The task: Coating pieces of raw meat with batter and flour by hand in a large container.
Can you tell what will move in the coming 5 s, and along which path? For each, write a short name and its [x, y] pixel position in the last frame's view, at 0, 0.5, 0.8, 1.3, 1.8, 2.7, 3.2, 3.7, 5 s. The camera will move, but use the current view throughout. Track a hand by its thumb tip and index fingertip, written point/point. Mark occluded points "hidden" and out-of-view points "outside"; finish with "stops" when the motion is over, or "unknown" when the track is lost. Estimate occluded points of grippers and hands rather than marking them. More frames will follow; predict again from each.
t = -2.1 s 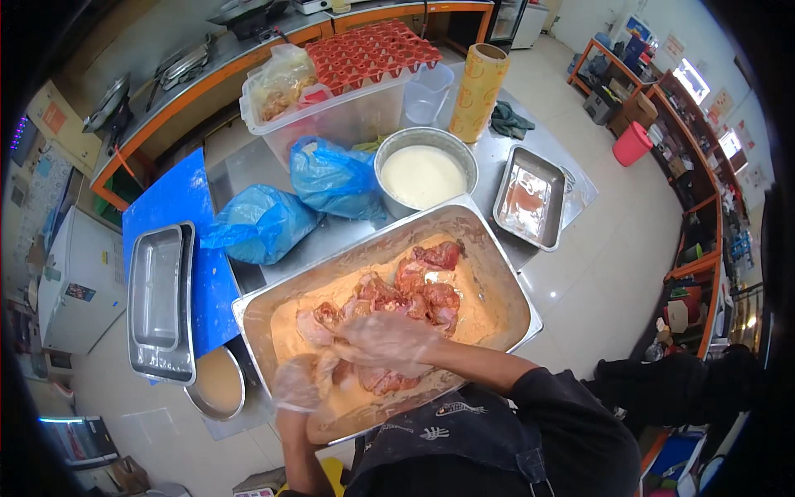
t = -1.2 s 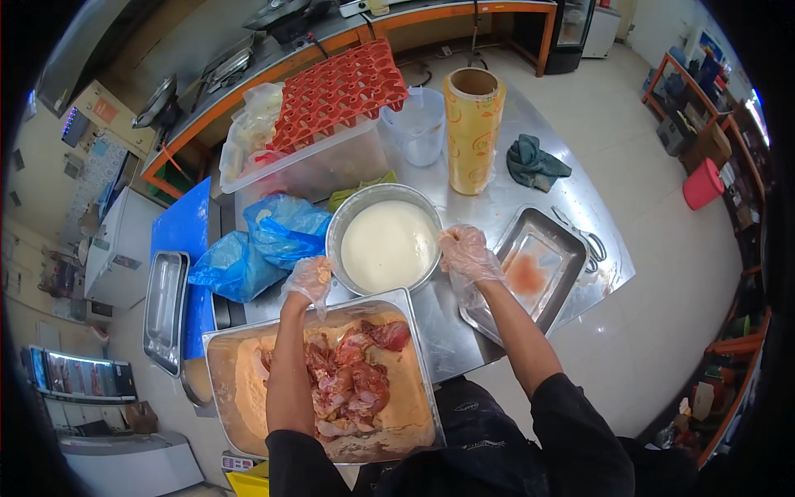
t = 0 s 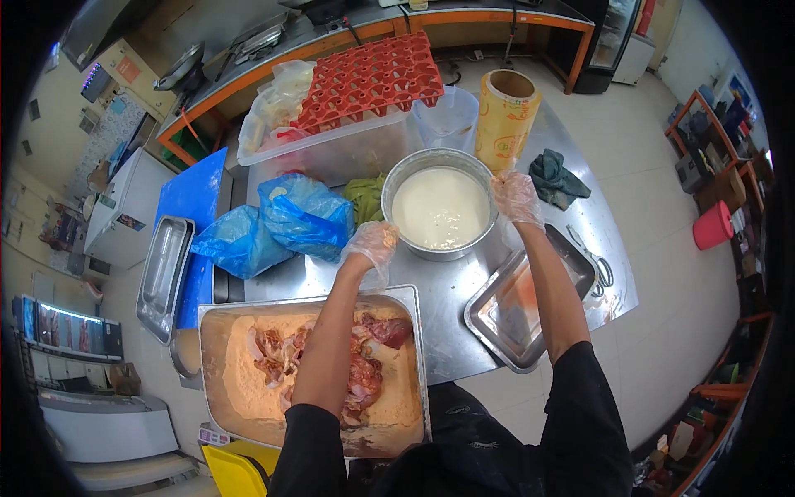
large rectangular steel tub: [313, 370] [313, 370] [315, 367] [396, 325] [342, 348] stops
steel bowl of beige liquid: [186, 353] [186, 353] [186, 353] [186, 353] [217, 338] [204, 362] stops
pale skin-on chicken piece: [235, 354] [235, 354] [235, 354] [235, 354] [235, 354] [256, 386] [233, 377] [248, 408] [248, 368]
left hand: [396, 234]/[394, 235] [256, 292]/[254, 297] [214, 355]/[223, 366] [221, 378]/[228, 376] [220, 363]/[221, 367] [208, 391]/[204, 384] [270, 383]/[273, 365] [308, 419]/[308, 409] [259, 354]/[269, 354]
right hand: [494, 176]/[499, 178] [472, 276]/[481, 289] [444, 358]/[455, 349] [492, 310]/[499, 301] [322, 346]/[306, 325] [288, 379]/[281, 368] [284, 384]/[279, 376] [276, 422]/[279, 405] [261, 367]/[277, 356]

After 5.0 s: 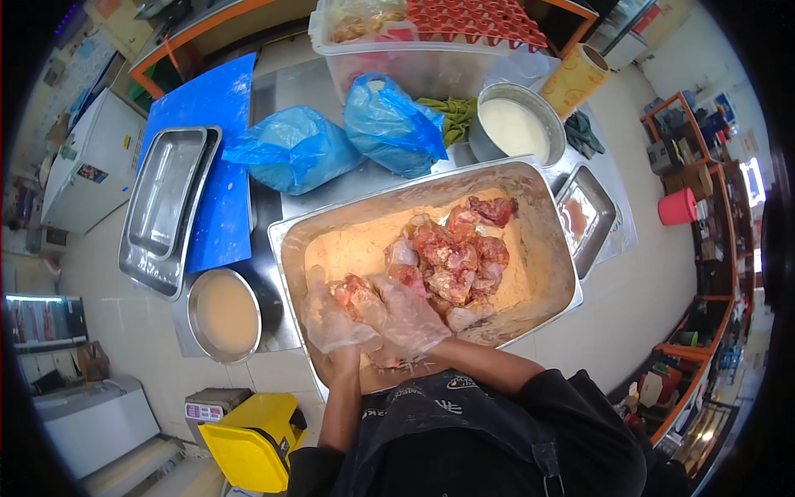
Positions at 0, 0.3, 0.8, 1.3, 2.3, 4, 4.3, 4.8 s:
pale skin-on chicken piece: [356, 298] [357, 301] [363, 353] [394, 328] [401, 335] [389, 237] stops
reddish raw chicken piece: hidden hidden hidden hidden hidden [387, 312] [372, 329] [360, 340]
left hand: [334, 286]/[337, 286] [352, 319]/[323, 305] [373, 347]/[357, 313] [370, 339]/[374, 305] [398, 367]/[378, 327] [396, 323]/[398, 297] [383, 339]/[367, 314] [392, 342]/[378, 315]
right hand: [359, 298]/[369, 282] [355, 314]/[362, 299] [358, 330]/[355, 322] [374, 296]/[380, 297] [388, 354]/[381, 328] [382, 314]/[368, 306] [396, 352]/[393, 331] [379, 349]/[374, 333]

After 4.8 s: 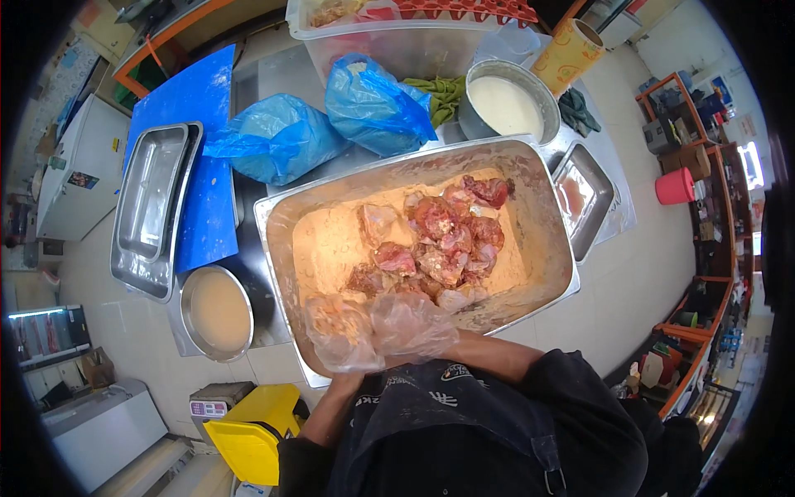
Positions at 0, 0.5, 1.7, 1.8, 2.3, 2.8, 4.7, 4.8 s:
reddish raw chicken piece: [354, 328] [308, 236] [319, 250] stops
flour-dusted chicken piece: hidden hidden [387, 295] [383, 284] [402, 277] [395, 325] [307, 226] [307, 226]
left hand: [387, 330]/[370, 303] [324, 271]/[295, 248] [351, 307]/[331, 277] [357, 307]/[336, 279] [404, 306]/[391, 279] [391, 336]/[385, 302] [375, 330]/[378, 312] [382, 321]/[377, 290]
right hand: [374, 338]/[367, 321] [464, 298]/[460, 279] [397, 296]/[394, 290] [395, 301]/[385, 287] [403, 270]/[405, 269] [383, 311]/[377, 292] [397, 338]/[388, 314] [389, 317]/[388, 304]

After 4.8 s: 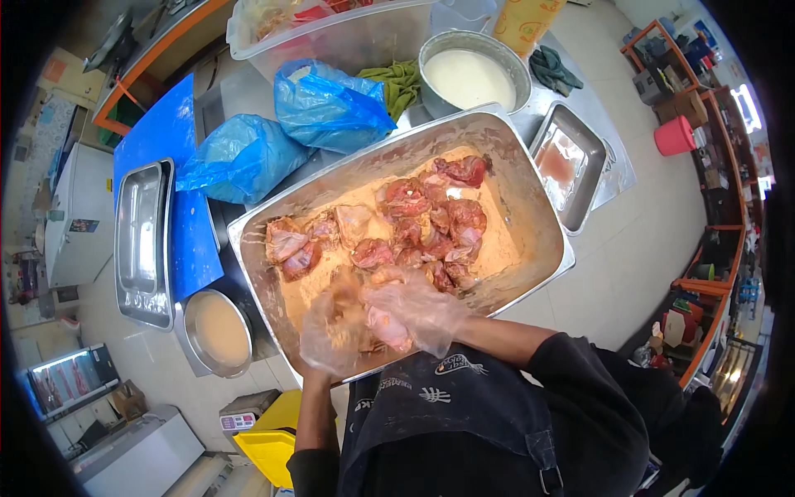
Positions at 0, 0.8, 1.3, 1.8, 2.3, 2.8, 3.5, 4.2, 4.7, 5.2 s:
pink raw chicken piece: [388, 327] [352, 356] [363, 360] [344, 312] [326, 261] stops
pink raw chicken piece: hidden hidden hidden hidden hidden [388, 290] [388, 283] [368, 332] [368, 257] [368, 257]
left hand: [367, 324]/[357, 294] [357, 348]/[342, 333] [377, 353]/[363, 340] unknown
right hand: [370, 321]/[368, 307] [347, 372]/[331, 350] [342, 369]/[343, 356] [377, 237]/[368, 205] [406, 191]/[409, 184] [396, 264]/[386, 251] [383, 297]/[391, 278] [368, 348]/[372, 330] [407, 247]/[413, 238] [465, 183]/[476, 171]

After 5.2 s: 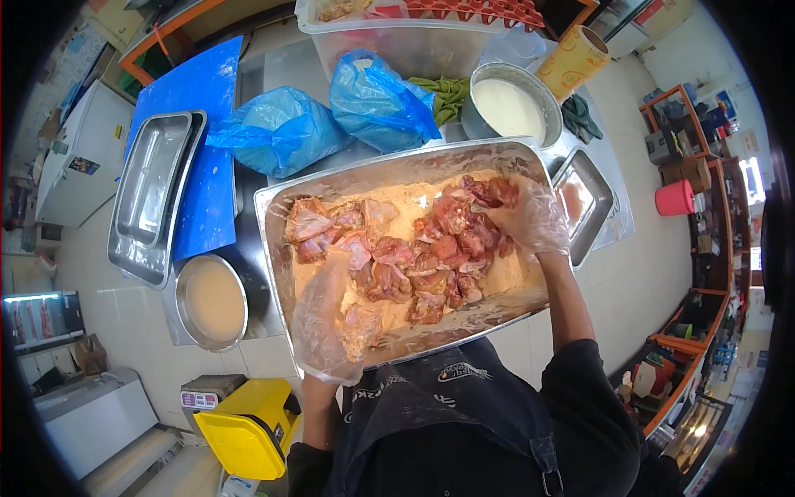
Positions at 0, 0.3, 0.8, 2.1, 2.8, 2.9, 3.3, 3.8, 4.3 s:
pink raw chicken piece: hidden [438, 242] [438, 245] [390, 340] [358, 270] [334, 233] [326, 213] [326, 213] hidden
left hand: [373, 337]/[348, 297] [385, 321]/[360, 279] [416, 287]/[396, 241] [401, 339]/[394, 303] [390, 293]/[370, 261] [373, 262]/[348, 226] [424, 262]/[428, 248] [421, 252]/[422, 237] [363, 214]/[350, 204]
right hand: [496, 202]/[505, 194] [430, 241]/[437, 231] [438, 250]/[427, 238] [406, 344]/[403, 320] [389, 287]/[393, 257] [420, 259]/[416, 231] [472, 214]/[462, 204] [492, 227]/[491, 221] [464, 226]/[470, 204]

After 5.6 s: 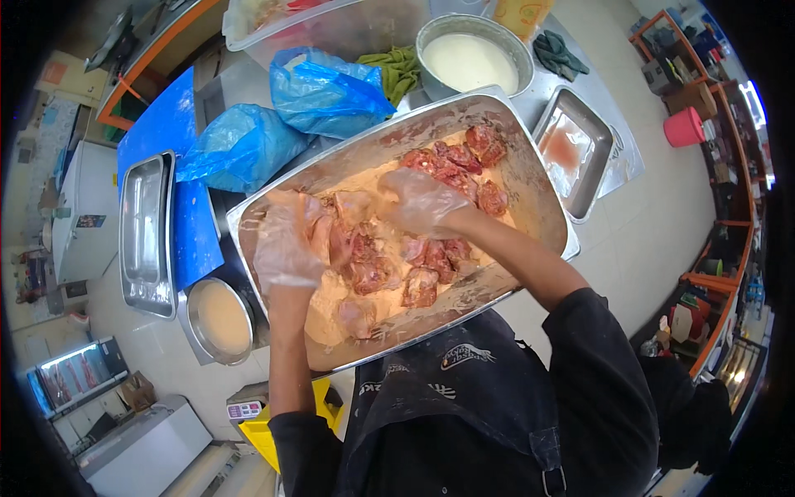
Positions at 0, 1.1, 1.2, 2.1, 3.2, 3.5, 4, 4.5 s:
flour-dusted chicken piece: [393, 209] [383, 214] [387, 209] [344, 214] stops
small brownish chicken piece: [420, 287] [420, 287] [420, 287] [404, 285] [341, 337] [346, 324] [348, 320] [349, 310]
left hand: [333, 216]/[316, 198] [401, 258]/[383, 228] [402, 255]/[383, 222] [299, 262]/[290, 241] [373, 333]/[366, 314] [366, 327]/[359, 308] [360, 321]/[361, 302] [365, 312]/[355, 290]
right hand: [384, 210]/[385, 201] [386, 253]/[366, 197] [384, 253]/[366, 204] [413, 287]/[411, 278] [358, 354]/[354, 320] [364, 348]/[349, 319] [366, 321]/[345, 294] [358, 309]/[370, 308]

